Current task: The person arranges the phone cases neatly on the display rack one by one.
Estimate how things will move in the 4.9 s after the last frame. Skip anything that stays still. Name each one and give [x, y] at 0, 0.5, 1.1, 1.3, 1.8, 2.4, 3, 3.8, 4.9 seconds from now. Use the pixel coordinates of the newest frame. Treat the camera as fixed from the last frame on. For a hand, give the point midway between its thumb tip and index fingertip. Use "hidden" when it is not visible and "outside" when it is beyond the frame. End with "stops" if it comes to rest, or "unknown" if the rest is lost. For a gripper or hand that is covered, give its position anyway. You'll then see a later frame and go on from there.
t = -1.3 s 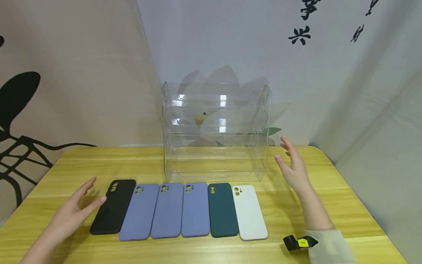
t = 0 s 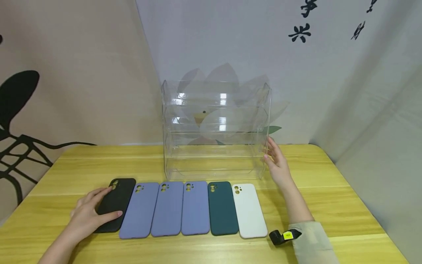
black phone case: [114, 205] [114, 206] [114, 206] [114, 206] [112, 198] [121, 185] [143, 165] [171, 131] [191, 97]
left hand: [113, 199] [113, 198] [113, 199] [113, 198] [109, 192] [118, 179] [139, 160] [168, 126] [189, 93]

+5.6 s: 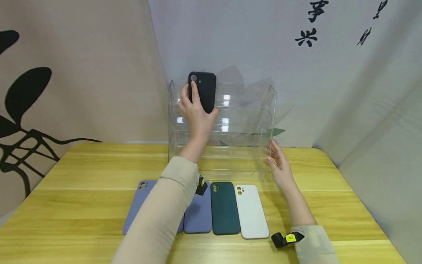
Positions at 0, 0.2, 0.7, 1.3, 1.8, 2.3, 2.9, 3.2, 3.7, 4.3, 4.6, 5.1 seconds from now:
left hand: [201, 94] [201, 97] [203, 100] [203, 101] [202, 109] [193, 126] [168, 154] [156, 165] [141, 176] [136, 191] [139, 193] [143, 196]

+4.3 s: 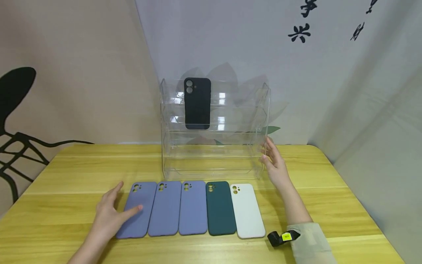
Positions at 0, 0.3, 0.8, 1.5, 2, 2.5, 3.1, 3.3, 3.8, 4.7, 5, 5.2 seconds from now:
purple phone case: [136, 210] [136, 210] [136, 210] [137, 210] [138, 210] [135, 209] [141, 193] [146, 187] [168, 166] [215, 119] [226, 108] [230, 104]
left hand: [129, 193] [132, 196] [136, 199] [141, 201] [139, 201] [135, 198] [141, 183] [147, 178] [170, 161] [215, 114] [227, 103] [231, 99]

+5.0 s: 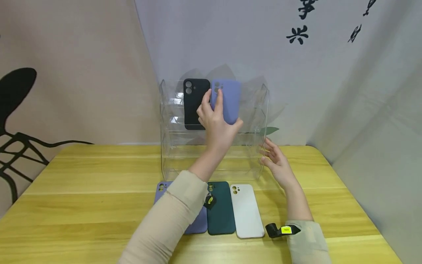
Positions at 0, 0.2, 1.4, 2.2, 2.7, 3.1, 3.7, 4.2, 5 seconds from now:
purple phone case: [162, 193] [162, 193] [162, 193] [162, 193] [162, 193] [162, 193] [162, 193] [162, 193] [165, 208]
left hand: [226, 104] [229, 99] [229, 100] [233, 110] [225, 126] [208, 143] [186, 161] [172, 175] [168, 194]

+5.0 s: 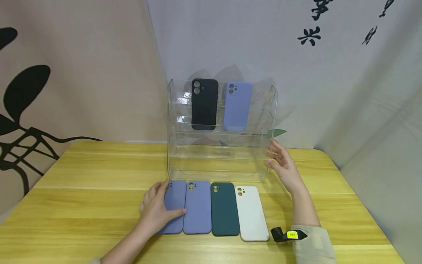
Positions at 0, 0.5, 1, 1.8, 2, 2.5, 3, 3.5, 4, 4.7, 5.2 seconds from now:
purple phone case: [171, 208] [170, 207] [169, 208] [171, 204] [173, 197] [185, 175] [193, 145] [202, 127] [205, 122] [205, 127] [204, 132]
left hand: [173, 193] [171, 196] [169, 196] [171, 190] [173, 184] [185, 165] [195, 136] [203, 119] [206, 114] [206, 120] [206, 125]

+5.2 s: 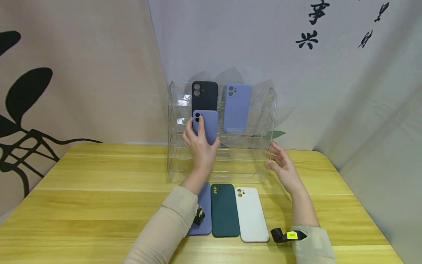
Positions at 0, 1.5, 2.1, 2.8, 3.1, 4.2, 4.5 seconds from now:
left hand: [206, 126] [198, 163] [198, 190] [200, 198] [198, 199] [198, 197] [201, 192]

